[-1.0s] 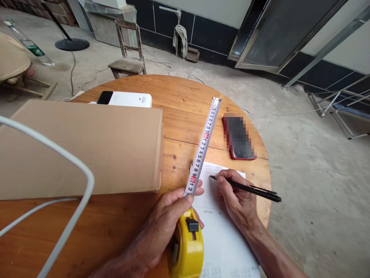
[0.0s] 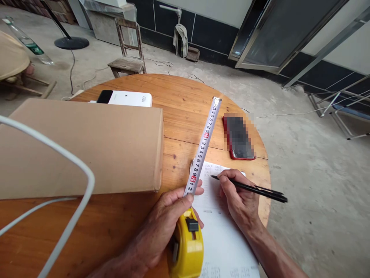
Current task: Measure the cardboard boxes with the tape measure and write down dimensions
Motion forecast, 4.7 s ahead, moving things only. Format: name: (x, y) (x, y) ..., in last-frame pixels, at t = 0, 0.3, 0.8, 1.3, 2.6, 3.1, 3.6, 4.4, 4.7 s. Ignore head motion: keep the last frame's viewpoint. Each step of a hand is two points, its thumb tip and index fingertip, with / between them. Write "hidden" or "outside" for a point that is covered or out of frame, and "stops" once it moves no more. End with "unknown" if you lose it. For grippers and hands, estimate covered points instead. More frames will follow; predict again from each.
yellow tape measure: (188, 239) (188, 240) (188, 240) (188, 240) (182, 239) (180, 227) (179, 231) (181, 241) (182, 241)
black pen: (250, 188) (248, 187) (246, 187) (254, 189) (217, 188) (217, 188) (217, 188) (228, 187) (255, 207)
left hand: (194, 192)/(198, 188) (194, 192)/(198, 188) (195, 191)/(198, 188) (194, 192)/(199, 187) (194, 197)/(205, 191) (191, 189)/(202, 190) (194, 194)/(205, 192) (197, 201)/(207, 201) (196, 201)/(201, 197)
right hand: (223, 177)/(219, 182) (221, 176)/(218, 181) (220, 177)/(218, 182) (230, 174)/(226, 172) unknown

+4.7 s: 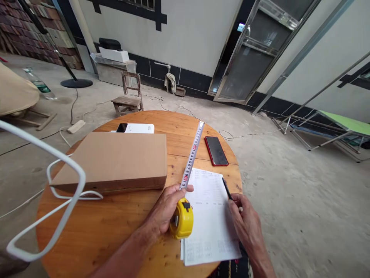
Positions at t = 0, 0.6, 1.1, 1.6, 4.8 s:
black pen: (230, 195) (219, 182) (196, 158) (197, 162) (197, 162)
brown cardboard box: (116, 161) (116, 161) (116, 161) (116, 161) (118, 177)
right hand: (233, 201)/(233, 200) (224, 188)/(222, 185) (207, 161)/(204, 159) (244, 235)/(245, 226) (107, 200)/(101, 148)

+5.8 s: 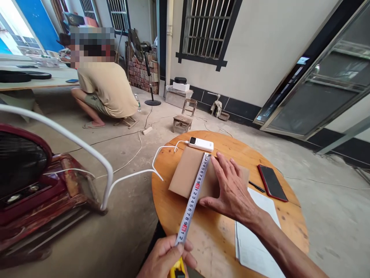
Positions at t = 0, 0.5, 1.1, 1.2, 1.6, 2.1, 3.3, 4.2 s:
yellow tape measure: (178, 264) (177, 268) (178, 258) (179, 257) (180, 250) (184, 242) (179, 218) (152, 162)
brown cardboard box: (206, 181) (205, 176) (208, 173) (208, 171) (210, 167) (211, 164) (211, 163) (210, 166)
right hand: (201, 197)/(212, 156) (204, 205)/(208, 158) (210, 167)/(207, 165) (211, 162)/(206, 161) (214, 151)/(206, 150) (214, 144)/(209, 150) (215, 143)/(214, 153) (215, 149)/(209, 155)

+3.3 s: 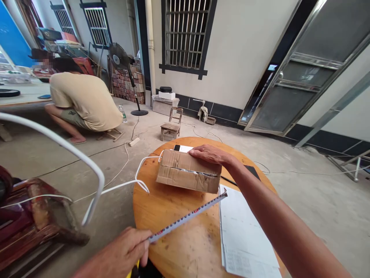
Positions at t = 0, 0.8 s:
yellow tape measure: (159, 235) (125, 178)
left hand: (151, 238)/(149, 259) (151, 175)/(143, 183)

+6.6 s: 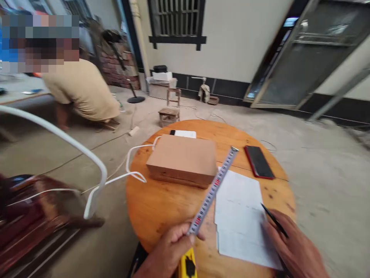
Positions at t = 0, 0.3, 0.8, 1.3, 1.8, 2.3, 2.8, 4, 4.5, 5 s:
yellow tape measure: (187, 262) (207, 259) (208, 270) (231, 233) (223, 238) (221, 228) (222, 223) (225, 224) stops
black pen: (275, 221) (273, 219) (277, 237) (270, 225) (255, 234) (261, 211) (307, 256) (268, 200) (267, 202) (265, 203)
white paper sheets: (243, 216) (243, 216) (243, 216) (245, 228) (240, 236) stops
left hand: (198, 233)/(205, 238) (214, 221)/(219, 225) (218, 236)/(220, 243) (243, 207)/(244, 207) (236, 211)/(237, 212) (230, 204)/(233, 205) (231, 200)/(235, 202) stops
right hand: (268, 226)/(268, 215) (269, 221)/(265, 209) (276, 243)/(270, 226) (271, 232)/(263, 215) (259, 240)/(252, 226) (262, 213)/(249, 204) (304, 239)/(280, 224) (252, 191)/(248, 196) (250, 193)/(247, 196) (247, 194)/(245, 196)

